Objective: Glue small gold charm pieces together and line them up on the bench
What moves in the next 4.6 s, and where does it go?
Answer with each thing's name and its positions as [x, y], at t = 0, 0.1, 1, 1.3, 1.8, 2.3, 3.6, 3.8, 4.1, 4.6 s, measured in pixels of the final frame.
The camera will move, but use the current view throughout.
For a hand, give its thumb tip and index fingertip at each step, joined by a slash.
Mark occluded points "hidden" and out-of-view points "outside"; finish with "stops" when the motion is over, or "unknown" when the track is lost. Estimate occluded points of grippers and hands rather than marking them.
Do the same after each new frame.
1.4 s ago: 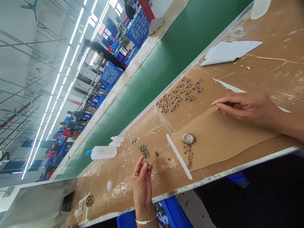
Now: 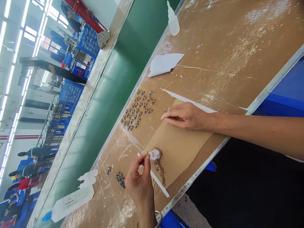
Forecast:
small dark gold charm cap: [147, 183] [147, 183] [147, 183] [147, 183] [147, 182] [146, 182] [147, 180] [146, 179] [143, 190] [168, 216]
small gold and blue charm piece: [148, 153] [148, 152] [134, 179] [143, 188] [144, 184] [145, 183] [146, 180] [145, 179] [142, 190] [166, 218]
left hand: [148, 157]/[146, 157] [149, 156]/[147, 156] [133, 182]/[130, 183] [140, 192]/[140, 192] [143, 188]/[142, 188] [143, 186]/[142, 187] [145, 183]/[145, 184] [146, 183]/[146, 184] [141, 195]/[139, 195] [164, 223]/[161, 217]
right hand: [167, 119]/[165, 122] [168, 119]/[165, 122] [168, 119]/[165, 124] [167, 122]/[165, 126] [166, 121]/[165, 125] [166, 120]/[166, 124] [167, 120]/[165, 123] [167, 120]/[166, 124] [168, 120]/[164, 122] [174, 222]/[174, 219]

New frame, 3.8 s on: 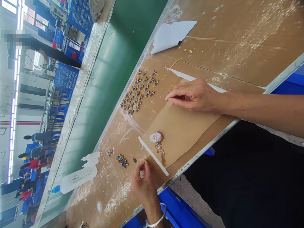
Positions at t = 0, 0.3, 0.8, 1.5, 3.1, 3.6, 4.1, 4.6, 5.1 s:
small dark gold charm cap: [146, 160] [143, 170] [167, 192] [175, 200] [176, 209] [177, 198] [145, 181] hidden hidden
small gold and blue charm piece: [145, 160] [142, 169] [166, 192] [173, 200] [174, 211] [175, 199] [143, 182] hidden hidden
left hand: [145, 163]/[145, 165] [141, 173]/[138, 173] [164, 196]/[160, 191] [172, 206]/[170, 204] unknown
right hand: [171, 100]/[169, 105] [173, 98]/[168, 102] [175, 195]/[174, 193] [184, 202]/[180, 202] [181, 193]/[176, 196] [181, 201]/[179, 201] [164, 152]/[159, 154] [155, 107]/[151, 110] [156, 108]/[153, 109]

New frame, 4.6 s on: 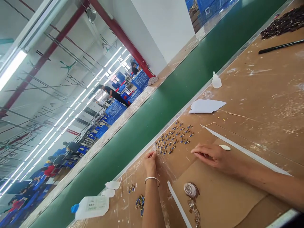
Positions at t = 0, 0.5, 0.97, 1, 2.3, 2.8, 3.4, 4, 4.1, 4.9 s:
small dark gold charm cap: hidden hidden hidden hidden [160, 211] [161, 210] [161, 208] [169, 216] [170, 217] outside
left hand: [155, 151]/[155, 154] [150, 156]/[150, 158] [132, 207]/[131, 205] [135, 210]/[134, 209] [158, 215]/[160, 213] [159, 214]/[161, 216] [159, 213]/[161, 215] outside outside outside

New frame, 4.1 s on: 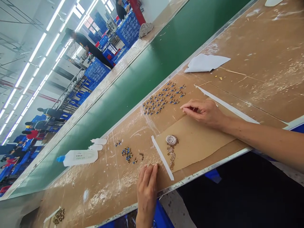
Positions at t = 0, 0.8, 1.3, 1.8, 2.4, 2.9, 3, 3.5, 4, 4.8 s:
small dark gold charm cap: [149, 160] [160, 166] stops
small gold and blue charm piece: [135, 161] [135, 161] [135, 161] [135, 161] [135, 161] [136, 161] [136, 161] [141, 158] [165, 138] [169, 132]
left hand: [152, 176]/[157, 166] [159, 178]/[160, 170] [159, 177]/[159, 168] [160, 177]/[160, 169] [161, 177]/[162, 168] [135, 166]/[135, 161] [136, 164]/[136, 160] [139, 163]/[137, 161] [164, 141]/[163, 140] [169, 133]/[167, 135]

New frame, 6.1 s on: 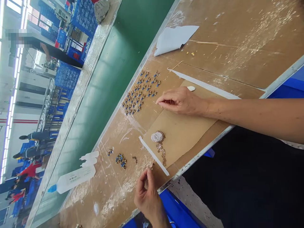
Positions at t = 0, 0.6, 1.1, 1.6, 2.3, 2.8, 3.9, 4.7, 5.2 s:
small dark gold charm cap: [153, 165] [153, 165] [153, 165] [152, 162] [160, 186] [159, 183] hidden hidden hidden
small gold and blue charm piece: [150, 167] [152, 165] [152, 164] [152, 162] [157, 194] [155, 193] hidden hidden hidden
left hand: [149, 171]/[148, 171] [151, 167]/[150, 169] [151, 167]/[151, 168] [153, 165]/[153, 167] [157, 195]/[150, 190] [152, 191]/[147, 186] [103, 138]/[106, 137] [136, 169]/[135, 169] [149, 170]/[148, 170]
right hand: [161, 103]/[160, 110] [161, 103]/[160, 109] [161, 103]/[160, 109] [162, 103]/[160, 109] [166, 192]/[164, 187] [165, 191]/[160, 184] [155, 101]/[154, 105] stops

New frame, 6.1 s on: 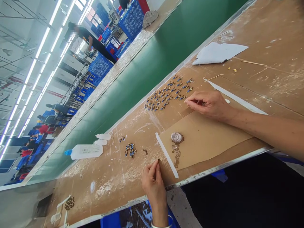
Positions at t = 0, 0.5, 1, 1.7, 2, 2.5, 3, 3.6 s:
small gold and blue charm piece: hidden hidden [124, 154] [131, 155] [160, 145] [175, 128] [176, 127] [177, 127]
left hand: [159, 166]/[159, 161] [158, 166]/[158, 161] [122, 152]/[118, 151] [131, 158]/[129, 156] [160, 150]/[156, 147] [175, 131]/[171, 133] [176, 130]/[173, 131] [177, 129]/[175, 132]
right hand: [188, 103]/[187, 106] [188, 102]/[187, 106] [187, 103]/[186, 106] [187, 102]/[185, 106] [189, 99]/[186, 105] stops

